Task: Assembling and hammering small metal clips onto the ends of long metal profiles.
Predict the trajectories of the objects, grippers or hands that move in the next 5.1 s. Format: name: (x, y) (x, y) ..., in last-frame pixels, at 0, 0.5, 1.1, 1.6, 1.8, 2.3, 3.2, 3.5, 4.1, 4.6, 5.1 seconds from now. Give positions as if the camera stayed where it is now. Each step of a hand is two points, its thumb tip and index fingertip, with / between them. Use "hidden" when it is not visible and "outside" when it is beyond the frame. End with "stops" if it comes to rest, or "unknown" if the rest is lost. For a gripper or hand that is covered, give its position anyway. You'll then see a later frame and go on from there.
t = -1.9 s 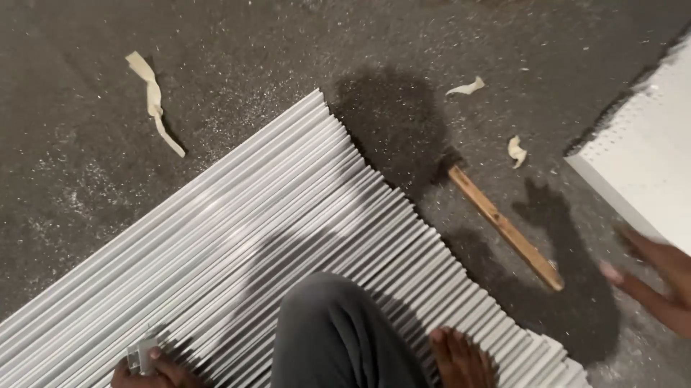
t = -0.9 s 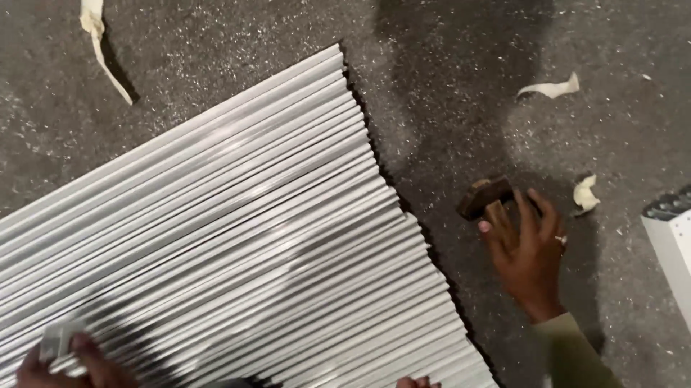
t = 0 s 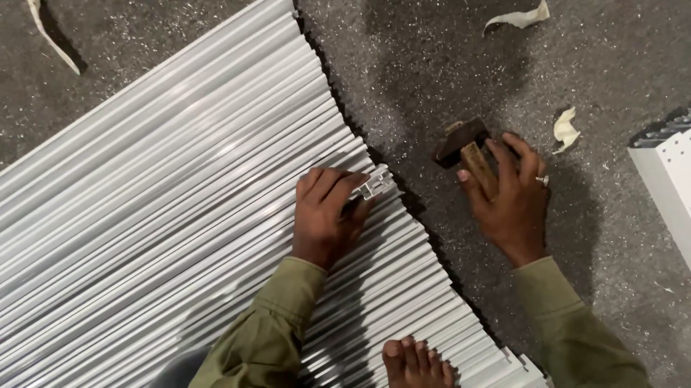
wooden-handled hammer: (478, 169) (482, 170) (510, 186) (475, 193) (453, 198) (433, 203) (449, 210) (473, 199) (476, 205) (472, 200) (471, 201)
small metal clip: (374, 185) (375, 184) (375, 184) (376, 184) (376, 186) (377, 186) (379, 187) (377, 184) (361, 189) (382, 199) (381, 199)
left hand: (375, 198)/(363, 178) (376, 198)/(365, 179) (376, 194)/(364, 180) (377, 197)/(365, 181) (377, 200)/(364, 180) (374, 203)/(368, 177) (373, 204)/(367, 180) (372, 200)/(367, 181) (360, 199)/(347, 190) (383, 211)/(373, 194) (384, 210)/(372, 195)
right hand: (463, 174)/(492, 145) (475, 190)/(501, 181) (500, 213)/(500, 184) (470, 225)/(478, 178) (454, 233)/(449, 192) (445, 237)/(434, 203) (449, 237)/(446, 190) (468, 224)/(470, 184) (463, 224)/(471, 186) stops

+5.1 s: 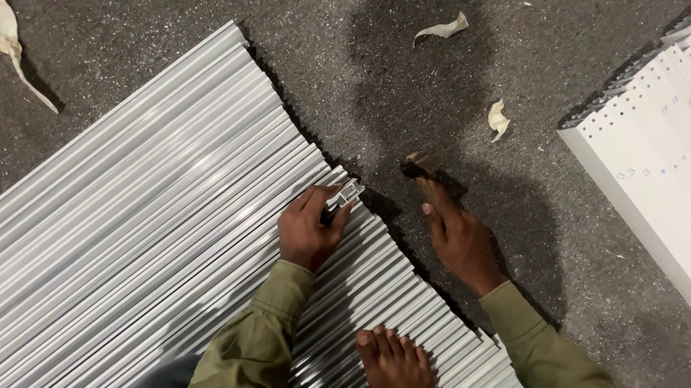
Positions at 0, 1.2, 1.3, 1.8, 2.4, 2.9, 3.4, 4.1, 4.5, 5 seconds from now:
wooden-handled hammer: (433, 190) (392, 195) (414, 183) (437, 191) (435, 204) (441, 201) (438, 200) (439, 197) (411, 204) (407, 205)
right hand: (427, 212)/(433, 177) (402, 224)/(393, 196) (422, 221)/(415, 207) (429, 231)/(424, 206) (432, 224)/(450, 184) (435, 220)/(445, 201) (435, 220)/(445, 202) (435, 219)/(446, 197) (410, 234)/(416, 196) (409, 241)/(400, 208)

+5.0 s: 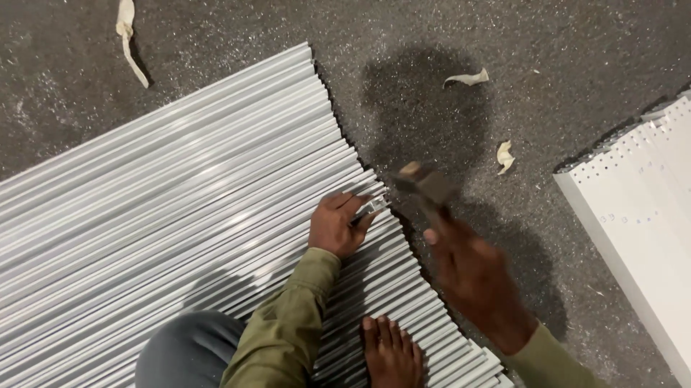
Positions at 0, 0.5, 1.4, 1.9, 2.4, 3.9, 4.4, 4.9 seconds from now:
wooden-handled hammer: (435, 208) (468, 227) (459, 217) (457, 216) (456, 217) (453, 226) (484, 241) (445, 222)
left hand: (377, 214)/(369, 198) (375, 214)/(370, 199) (372, 208)/(366, 195) (378, 225)/(368, 212) (376, 225)/(366, 211) (374, 223)/(366, 207) (373, 223)/(367, 209) (372, 228)/(368, 212)
right hand: (434, 240)/(429, 210) (441, 242)/(431, 238) (452, 238)/(459, 212) (451, 234)/(458, 209) (450, 236)/(459, 209) (435, 251)/(436, 240) (445, 255)/(441, 242) (442, 243)/(444, 214)

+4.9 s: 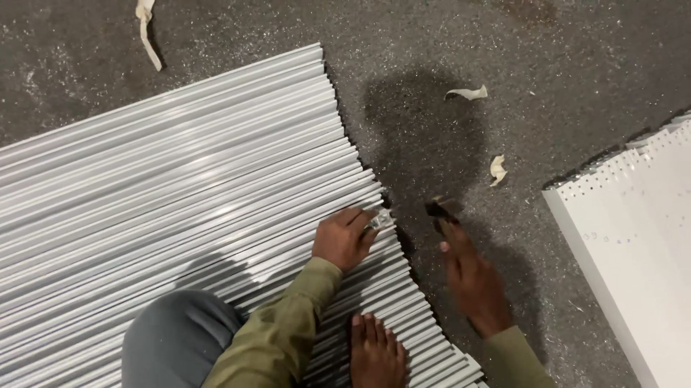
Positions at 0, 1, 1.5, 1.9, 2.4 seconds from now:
small metal clip: (380, 221) (384, 236) (381, 228) stops
left hand: (378, 230)/(375, 215) (386, 243)/(378, 228) (381, 234)/(374, 221) stops

